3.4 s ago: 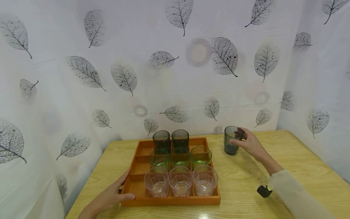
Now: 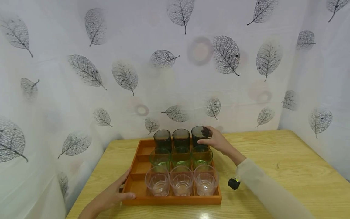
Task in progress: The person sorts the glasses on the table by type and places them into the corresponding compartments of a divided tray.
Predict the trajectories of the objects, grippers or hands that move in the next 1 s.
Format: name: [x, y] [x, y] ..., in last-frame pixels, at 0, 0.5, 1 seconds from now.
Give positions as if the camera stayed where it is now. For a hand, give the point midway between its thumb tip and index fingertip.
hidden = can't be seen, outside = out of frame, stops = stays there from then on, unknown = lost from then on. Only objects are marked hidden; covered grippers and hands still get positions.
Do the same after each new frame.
right hand: [201, 134] [206, 133] [218, 134]

